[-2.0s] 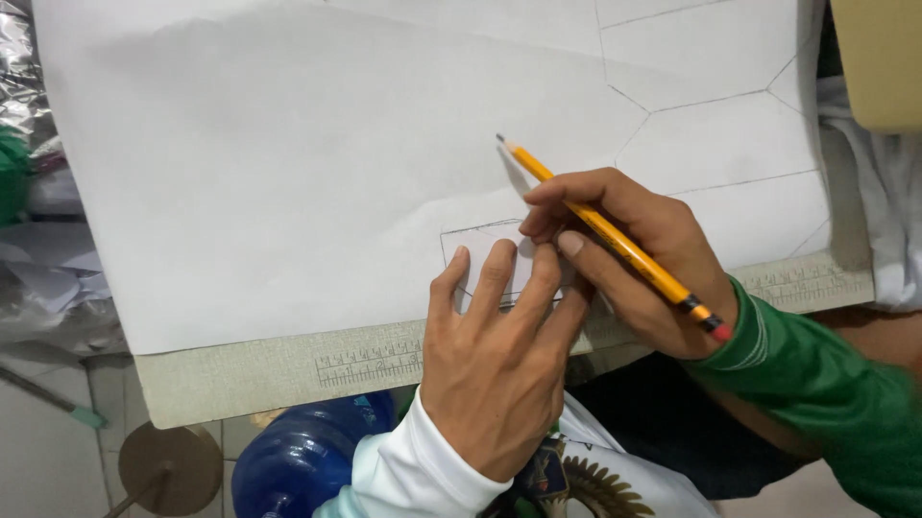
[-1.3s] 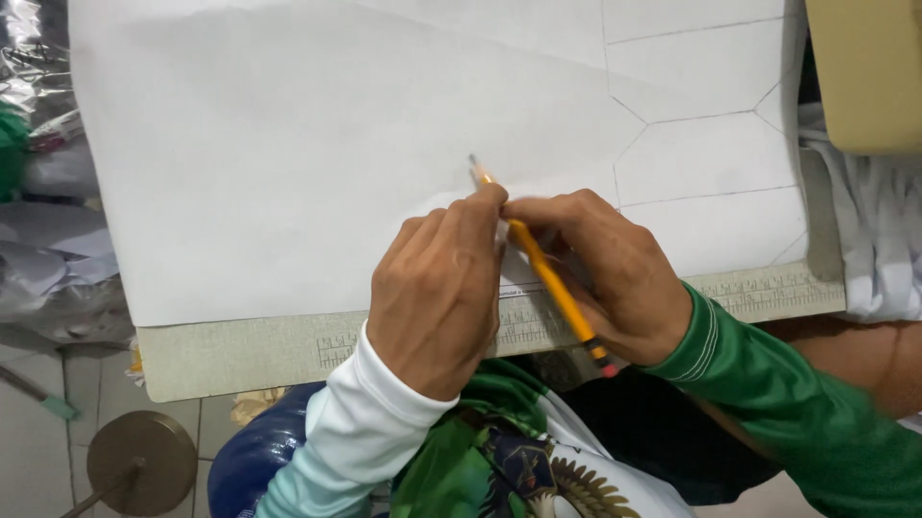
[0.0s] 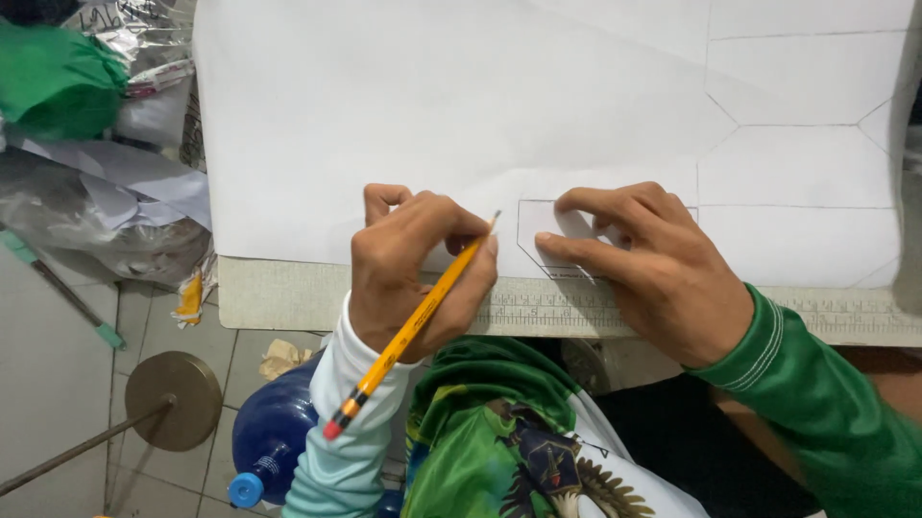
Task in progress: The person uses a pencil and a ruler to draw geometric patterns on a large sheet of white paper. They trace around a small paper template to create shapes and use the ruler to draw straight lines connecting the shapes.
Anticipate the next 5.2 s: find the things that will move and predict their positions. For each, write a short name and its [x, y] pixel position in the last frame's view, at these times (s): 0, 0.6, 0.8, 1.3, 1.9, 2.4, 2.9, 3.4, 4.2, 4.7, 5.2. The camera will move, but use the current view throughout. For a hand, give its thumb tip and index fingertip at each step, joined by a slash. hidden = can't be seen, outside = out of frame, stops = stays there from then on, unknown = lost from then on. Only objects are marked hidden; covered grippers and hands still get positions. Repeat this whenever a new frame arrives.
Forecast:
yellow pencil with red eraser: [413, 324] [449, 308] [452, 308] [458, 311] [457, 343] [459, 335] [462, 312] [409, 344] [431, 308] [383, 264] [426, 307]
left hand: [492, 240]/[479, 250] [511, 223]/[502, 229] [511, 223]/[502, 229] [509, 219]/[501, 231] [507, 247]/[496, 264] [508, 241]/[500, 254] [514, 215]/[505, 230] [497, 257]/[491, 265] [543, 276]/[523, 292] [502, 243]/[482, 259] [539, 279]/[519, 295]

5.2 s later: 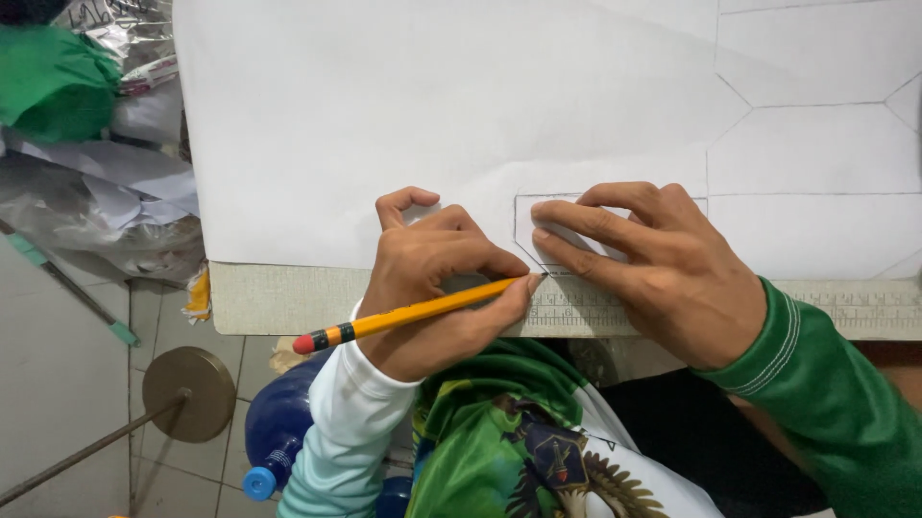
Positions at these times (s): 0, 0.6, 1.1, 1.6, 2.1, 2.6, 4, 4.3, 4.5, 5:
yellow pencil with red eraser: [422, 311] [382, 289] [480, 154] [569, 144] [598, 167] [617, 228] [690, 271] [878, 469] [839, 487] [761, 440]
small white paper template: [611, 235] [614, 240] [615, 239] [623, 229] [653, 220] [657, 222] [634, 219] [623, 226] stops
left hand: [540, 278]/[519, 296] [478, 212]/[485, 182] [552, 110]/[559, 46] [639, 168]/[673, 55] [656, 207]/[694, 78] [650, 202]/[758, 163] [629, 236]/[686, 215] [616, 236]/[700, 222] [631, 250]/[645, 264] [630, 255]/[650, 266]
right hand: [601, 242]/[539, 235] [588, 262]/[545, 232] [586, 254]/[547, 236] [597, 250]/[552, 229] [592, 268]/[579, 235] [602, 266]/[591, 248] [783, 312]/[776, 256] outside [728, 485]/[737, 477] [742, 363]/[710, 295]

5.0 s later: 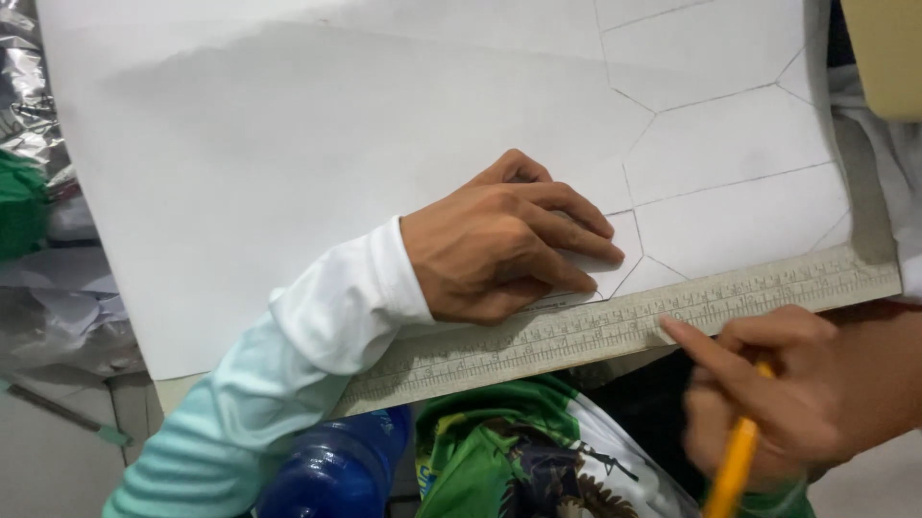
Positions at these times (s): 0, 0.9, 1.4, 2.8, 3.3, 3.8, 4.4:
yellow pencil with red eraser: [740, 449] [658, 427] [655, 428] [706, 386] [713, 391] [672, 435] [753, 403]
left hand: [572, 295]/[594, 299] [519, 299]/[589, 305] [521, 302]/[603, 299] [518, 282]/[630, 272] [533, 281]/[624, 277] [519, 286]/[624, 273] [525, 289]/[624, 276]
right hand: [708, 370]/[663, 308] [625, 313]/[629, 295] [626, 313]/[630, 296] [652, 276]/[664, 294] [651, 270]/[666, 287] [592, 338]/[602, 371] [654, 272]/[671, 290]

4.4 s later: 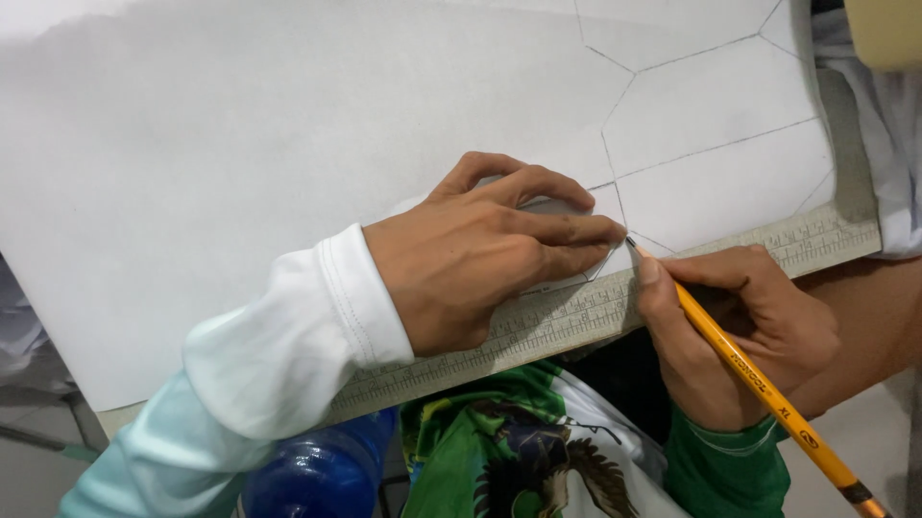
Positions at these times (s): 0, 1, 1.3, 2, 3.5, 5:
yellow pencil with red eraser: [753, 378] [895, 266] [630, 189] [687, 174] [679, 191] [669, 203]
small white paper template: [533, 248] [511, 197] [485, 177] [449, 142] [514, 146] [514, 151]
left hand: [508, 275]/[613, 253] [482, 151]/[522, 93] [460, 193]/[421, 97] [400, 118]/[443, 75] [479, 190]/[474, 130] [490, 182]/[485, 115]
right hand: [644, 247]/[662, 264] [870, 190]/[795, 59] [569, 180]/[529, 128] [652, 53]/outside [621, 134]/[651, 112] [610, 166]/[645, 136]

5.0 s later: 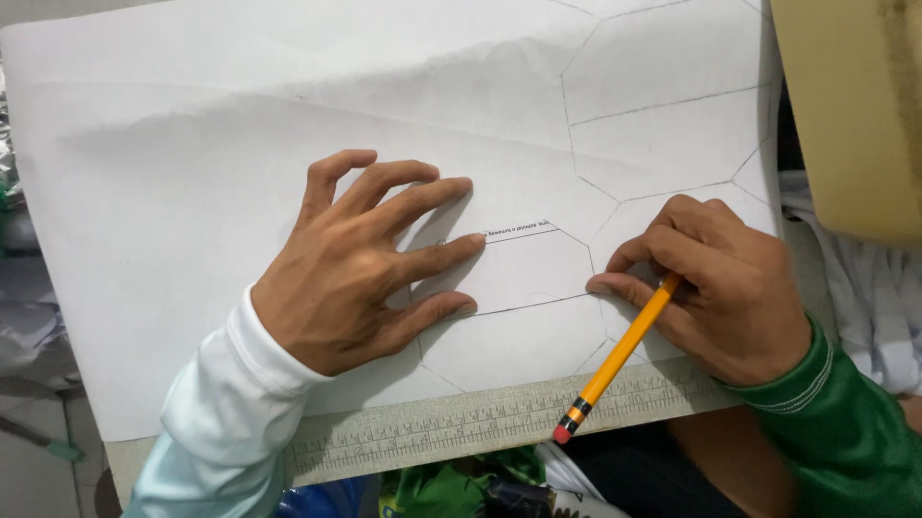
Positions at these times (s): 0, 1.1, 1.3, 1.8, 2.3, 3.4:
yellow pencil with red eraser: [637, 332] [659, 314] [660, 314] [654, 322] [638, 324] [650, 376]
small white paper template: [504, 272] [507, 266] [507, 266] [507, 268] [518, 267] [531, 268]
left hand: [478, 303]/[480, 246] [427, 309]/[460, 250] [427, 309]/[460, 250] [432, 315]/[460, 250] [451, 311]/[514, 280] [509, 283]/[580, 271]
right hand: [589, 290]/[621, 269] [603, 278]/[623, 264] [603, 275]/[623, 264] [603, 284]/[621, 262] [589, 288]/[614, 265] [648, 319]/[611, 295]

